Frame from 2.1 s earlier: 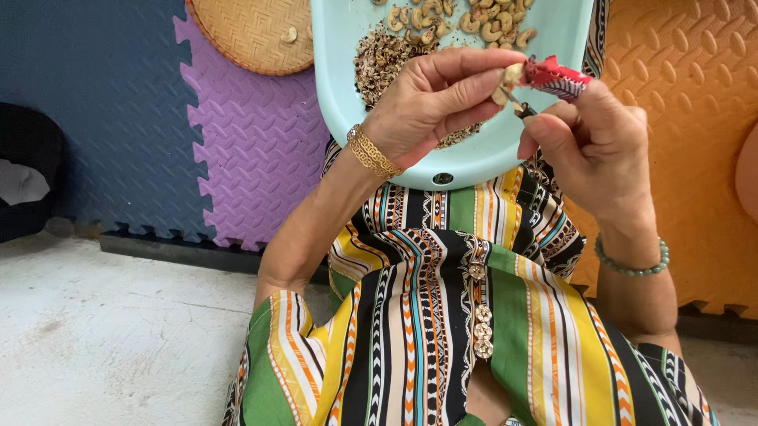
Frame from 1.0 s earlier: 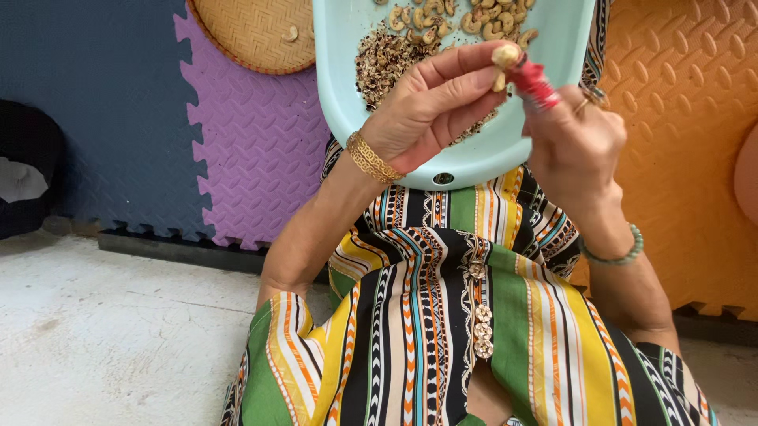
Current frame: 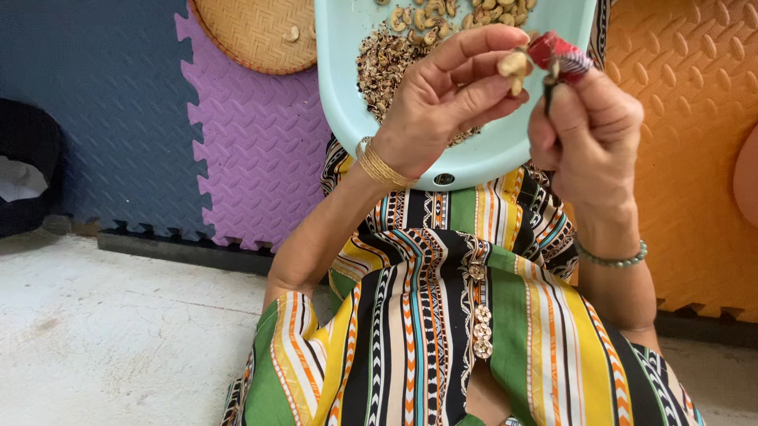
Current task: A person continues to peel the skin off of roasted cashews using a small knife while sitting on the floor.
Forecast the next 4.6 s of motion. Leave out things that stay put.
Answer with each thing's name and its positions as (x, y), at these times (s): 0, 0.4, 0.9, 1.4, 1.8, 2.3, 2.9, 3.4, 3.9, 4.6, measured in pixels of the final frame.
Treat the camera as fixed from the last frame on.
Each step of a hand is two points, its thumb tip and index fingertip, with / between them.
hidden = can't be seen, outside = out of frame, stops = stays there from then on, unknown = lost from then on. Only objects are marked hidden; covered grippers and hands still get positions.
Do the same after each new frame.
small black-handled knife: (550, 88) (537, 99) (520, 104) (525, 105) (524, 96) (527, 93) (534, 100) (538, 96) (529, 88) (515, 96)
pale cashew nut: (514, 70) (504, 66) (505, 63) (514, 67) (510, 67) (511, 71) (493, 70) (483, 46) (494, 61) (505, 62)
left hand: (507, 87)/(516, 39) (493, 77)/(511, 37) (492, 72)/(508, 39) (501, 77)/(516, 40) (500, 76)/(513, 43) (499, 77)/(515, 48) (483, 75)/(511, 55) (472, 69)/(491, 34) (479, 74)/(499, 41) (493, 76)/(506, 47)
right hand: (555, 86)/(536, 61) (544, 102)/(534, 64) (529, 113)/(523, 140) (531, 114)/(520, 145) (529, 104)/(517, 109) (533, 97)/(523, 97) (547, 94)/(529, 65) (548, 86)/(527, 49) (535, 90)/(537, 40) (529, 104)/(516, 81)

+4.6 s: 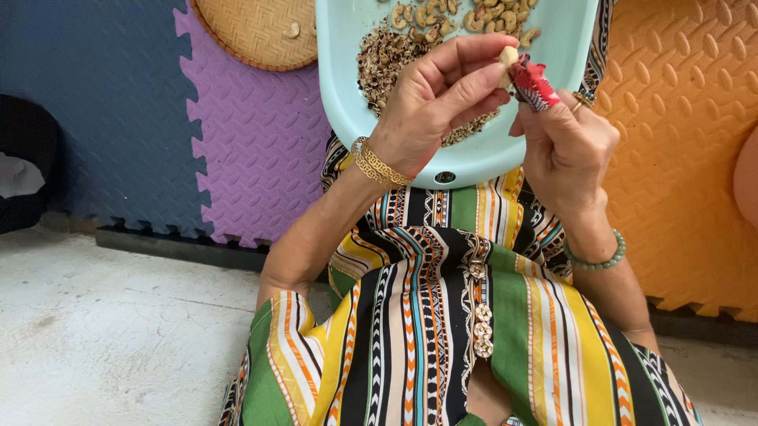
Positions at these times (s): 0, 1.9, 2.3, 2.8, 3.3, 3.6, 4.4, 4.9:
small black-handled knife: (519, 95) (601, 186) (646, 225) (532, 117) (519, 98) (515, 107) (528, 99) (532, 98)
pale cashew nut: (508, 60) (312, 22) stops
cashew nut with skin patches: hidden hidden hidden hidden (482, 76) (496, 74) (511, 63) (516, 68)
left hand: (497, 74)/(511, 45) outside/(274, 0) (401, 51)/(413, 42) (454, 45)/(446, 35) (470, 88)/(484, 43) (489, 98)/(504, 49) (501, 95)/(517, 42) (502, 89)/(520, 42)
right hand: (533, 103)/(520, 79) (528, 156)/(506, 131) (536, 209)/(519, 162) (544, 136)/(528, 115) (530, 106)/(516, 87) (520, 121)/(512, 135) (537, 113)/(526, 107) (542, 110)/(532, 111)

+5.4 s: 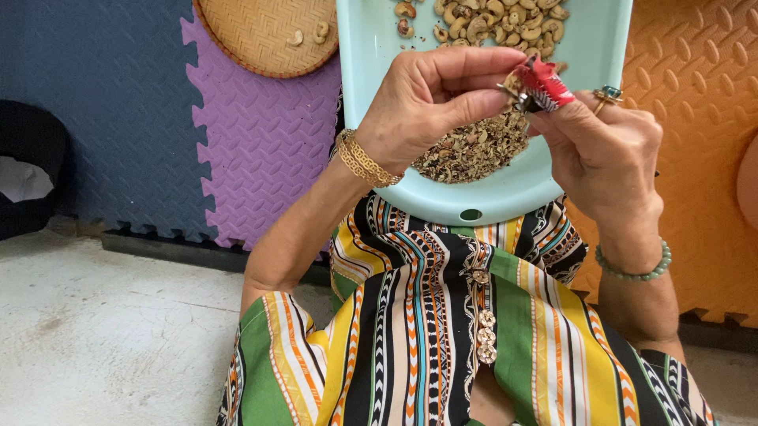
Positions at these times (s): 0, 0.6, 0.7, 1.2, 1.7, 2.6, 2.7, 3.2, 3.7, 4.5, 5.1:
small black-handled knife: (528, 103) (530, 92) (532, 91) (528, 61) (540, 47) (566, 60) (570, 66) (553, 80) (550, 94) (525, 97) (523, 97)
cashew nut with skin patches: (513, 84) (525, 66) (528, 62) (528, 61) (536, 48) (536, 28) (533, 30) (525, 42) (513, 52) (514, 63) (513, 67)
left hand: (505, 106)/(519, 58) (515, 90)/(527, 46) (516, 85)/(526, 45) (523, 77)/(528, 33) (528, 73)/(525, 19) (521, 51)/(532, 13) (524, 51)/(531, 13) (503, 49)/(523, 11) (512, 88)/(525, 25) (505, 96)/(525, 43) (502, 96)/(528, 51)
right hand: (540, 111)/(534, 94) (560, 103)/(538, 91) (557, 96)/(536, 87) (562, 86)/(543, 63) (557, 75)/(556, 44) (570, 56)/(552, 43) (577, 60)/(556, 69) (560, 83)/(550, 44) (553, 109)/(541, 128) (554, 105)/(530, 83) (558, 103)/(528, 87)

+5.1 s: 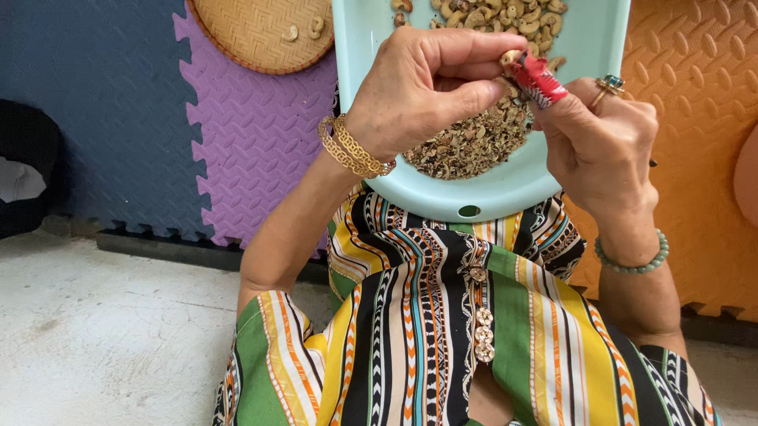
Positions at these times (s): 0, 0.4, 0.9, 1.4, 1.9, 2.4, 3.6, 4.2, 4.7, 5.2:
small black-handled knife: (521, 92) (529, 94) (550, 105) (527, 106) (527, 102) (525, 104) (534, 89) (530, 95) (560, 105) (532, 113)
cashew nut with skin patches: (510, 62) (512, 62) (501, 65) (492, 60) (505, 57) (512, 54) (523, 43) (522, 52) (515, 55) (510, 68)
left hand: (500, 92)/(526, 45) (506, 93)/(532, 46) (489, 80)/(523, 35) (490, 72)/(494, 20) (494, 81)/(503, 42) (493, 79)/(498, 47) (506, 72)/(500, 42) (496, 71)/(506, 37) (486, 78)/(501, 41) (488, 80)/(501, 52)
right hand: (556, 98)/(526, 82) (544, 91)/(540, 89) (559, 100)/(550, 102) (537, 116)/(524, 81) (537, 104)/(520, 103) (533, 108)/(515, 96) (542, 94)/(534, 63) (537, 101)/(531, 76) (574, 106)/(548, 67) (542, 118)/(529, 99)

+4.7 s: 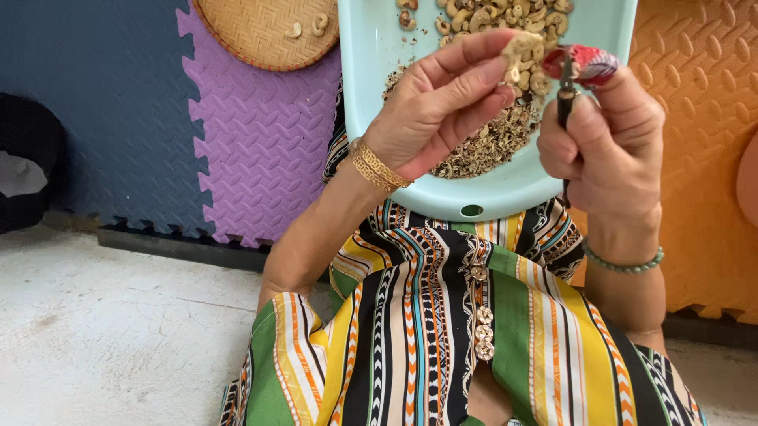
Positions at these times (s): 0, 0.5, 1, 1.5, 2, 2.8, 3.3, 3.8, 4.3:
small black-handled knife: (566, 104) (538, 112) (534, 114) (532, 109) (526, 106) (526, 110) (532, 103) (524, 94) (521, 84)
cashew nut with skin patches: (521, 53) (516, 67) (511, 66) (517, 67) (514, 70) (520, 77) (520, 72) (522, 62) (520, 63)
left hand: (492, 77)/(507, 39) (494, 79)/(508, 50) (495, 84)/(501, 50) (502, 92)/(511, 45) (500, 99)/(513, 49) (505, 106)/(517, 63) (506, 98)/(522, 60) (506, 94)/(519, 54) (505, 89)/(518, 51)
right hand: (580, 106)/(555, 66) (547, 117)/(535, 98) (540, 115)/(531, 77) (538, 116)/(526, 85) (537, 118)/(532, 93) (535, 123)/(532, 112) (539, 117)/(547, 79) (536, 107)/(545, 77) (534, 102)/(544, 100)

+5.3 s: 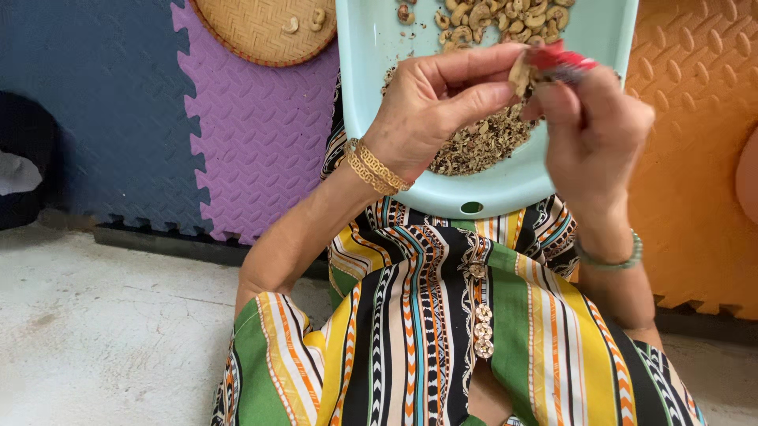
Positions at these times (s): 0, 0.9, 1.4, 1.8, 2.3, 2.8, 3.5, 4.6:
small black-handled knife: (541, 76) (531, 71) (548, 75) (536, 74) (556, 71) (538, 64) (529, 124) (526, 140)
cashew nut with skin patches: (521, 73) (521, 69) (522, 66) (518, 65) (522, 62) (517, 63) hidden (324, 3)
left hand: (512, 94)/(525, 51) (514, 86)/(524, 42) (513, 88)/(522, 42) (513, 84)/(522, 40) (512, 87)/(520, 41) (508, 85)/(514, 41) outside/(294, 12) (495, 118)/(493, 111)
right hand: (550, 80)/(544, 60) (550, 84)/(533, 72) (550, 86)/(550, 53) (540, 84)/(544, 93) (560, 76)/(549, 46) (542, 73)/(545, 48) (503, 133)/(492, 89) (517, 122)/(489, 112)

